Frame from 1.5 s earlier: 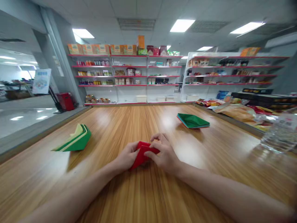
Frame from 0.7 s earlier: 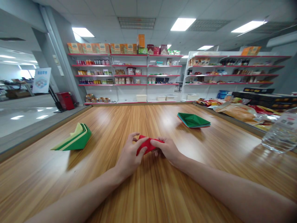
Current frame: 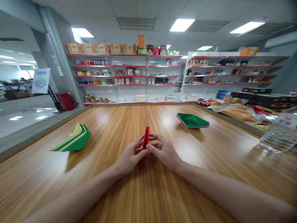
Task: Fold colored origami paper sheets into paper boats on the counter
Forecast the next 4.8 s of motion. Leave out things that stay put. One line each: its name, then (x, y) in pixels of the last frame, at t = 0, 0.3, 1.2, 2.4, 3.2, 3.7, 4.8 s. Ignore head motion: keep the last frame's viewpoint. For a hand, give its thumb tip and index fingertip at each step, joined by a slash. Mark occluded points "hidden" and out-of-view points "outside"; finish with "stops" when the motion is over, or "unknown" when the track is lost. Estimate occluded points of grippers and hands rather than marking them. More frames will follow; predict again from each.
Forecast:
red paper boat: (146, 147) (143, 146) (145, 153) (140, 148) (140, 143) (140, 147) (143, 148)
left hand: (149, 150)/(148, 133) (144, 144)/(146, 133) (144, 147)/(145, 140) (131, 135)/(129, 137) (136, 139)/(137, 132) (139, 141)/(137, 138) (147, 150)/(142, 147)
right hand: (148, 146)/(148, 136) (150, 144)/(147, 136) (147, 148)/(147, 144) (155, 138)/(155, 140) (147, 153)/(149, 154) (144, 162)/(152, 161) (145, 159)/(148, 158)

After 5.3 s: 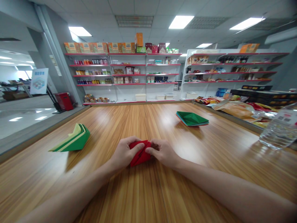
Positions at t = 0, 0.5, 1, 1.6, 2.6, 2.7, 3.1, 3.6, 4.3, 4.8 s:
red paper boat: (141, 153) (138, 157) (133, 140) (138, 151) (137, 142) (138, 139) (136, 140) (145, 151) (143, 156) (143, 157)
left hand: (145, 144)/(145, 147) (144, 144)/(142, 149) (123, 123)/(124, 128) (143, 144)/(142, 139) (127, 125)/(129, 126) (121, 122)/(122, 122) (125, 123)/(127, 124) (144, 145)/(144, 142) (145, 154)/(145, 150) (149, 150)/(146, 151)
right hand: (146, 149)/(147, 149) (147, 152)/(159, 159) (151, 148)/(157, 158) (150, 148)/(155, 155) (156, 140)/(159, 151) (158, 137)/(159, 148) (155, 141)/(155, 148) (145, 157)/(144, 144) (147, 150)/(149, 144) (148, 147)/(152, 152)

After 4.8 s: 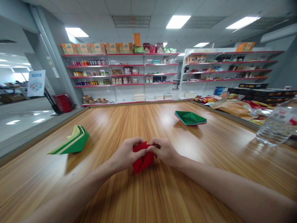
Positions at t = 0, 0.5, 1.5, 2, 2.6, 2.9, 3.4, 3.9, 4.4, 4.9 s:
red paper boat: (142, 157) (142, 156) (139, 133) (133, 141) (143, 154) (144, 158) (145, 164) (146, 164) (146, 164) (148, 165)
left hand: (148, 150)/(145, 151) (147, 147)/(146, 148) (138, 137)/(135, 129) (133, 134)/(131, 135) (142, 139)/(145, 142) (147, 144)/(149, 143) (150, 150)/(156, 156) (144, 146)/(156, 158) (145, 147)/(154, 161) (149, 147)/(151, 158)
right hand: (147, 148)/(151, 152) (148, 145)/(152, 153) (158, 132)/(158, 138) (146, 148)/(149, 153) (143, 153)/(151, 155) (143, 151)/(148, 158) (143, 156)/(141, 159) (141, 157)/(144, 155) (144, 156)/(145, 155) (147, 160)/(143, 158)

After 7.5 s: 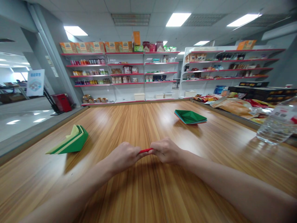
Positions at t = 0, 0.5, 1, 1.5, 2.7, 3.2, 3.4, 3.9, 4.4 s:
red paper boat: (146, 151) (137, 141) (135, 141) (135, 140) (135, 144) (136, 145) (137, 145) (137, 147) (144, 153)
multicolored stack of paper boats: (190, 117) (189, 117) (189, 119) (183, 118) (156, 146) (154, 148) (154, 148) (153, 150) (159, 153)
left hand: (147, 154)/(138, 161) (135, 134)/(142, 143) (129, 132)/(140, 138) (130, 134)/(139, 137) (132, 143)/(139, 140) (135, 138)/(139, 133) (134, 136)/(137, 132) (134, 136)/(132, 126) (138, 141)/(139, 132)
right hand: (152, 151)/(156, 157) (181, 115)/(181, 112) (195, 121)/(194, 120) (185, 122)/(188, 123) (156, 143)/(153, 138) unknown

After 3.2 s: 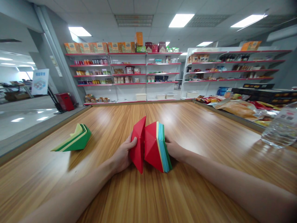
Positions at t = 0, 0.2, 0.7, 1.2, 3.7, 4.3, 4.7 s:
red paper boat: (138, 144) (139, 145) (139, 147) (146, 153) (176, 124) stops
multicolored stack of paper boats: (158, 148) (157, 148) (157, 149) (164, 152) (187, 123) stops
green and yellow stack of paper boats: (77, 140) (77, 140) (77, 140) (77, 140) (85, 136) (139, 141) (138, 141)
pale yellow paper boat: (77, 131) (77, 131) (77, 131) (77, 131) (92, 126) (143, 134) (145, 138)
left hand: (138, 138)/(141, 133) (137, 136)/(140, 132) (137, 136)/(135, 126) (142, 141)/(142, 131) (103, 130)/(96, 123) (140, 140)/(130, 126) (140, 139)/(139, 131)

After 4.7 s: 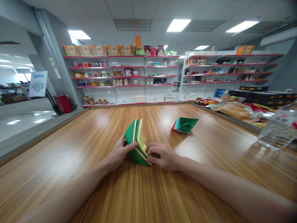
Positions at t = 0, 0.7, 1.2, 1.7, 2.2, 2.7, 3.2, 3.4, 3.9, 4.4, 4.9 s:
green and yellow stack of paper boats: (135, 145) hidden hidden (86, 138) stops
pale yellow paper boat: (142, 142) (143, 147) (142, 147) (139, 152) (139, 164) (140, 164) (138, 159) (137, 157) (138, 159) (138, 154) (143, 156)
right hand: (147, 160)/(151, 161) (149, 156)/(156, 160) (150, 158)/(155, 162) (146, 165)/(148, 168) (148, 144)/(148, 154) (151, 143)/(151, 150) (158, 140)/(160, 149) (160, 139)/(164, 147) (151, 152)/(145, 147) (147, 159)/(145, 163) (150, 157)/(148, 160)

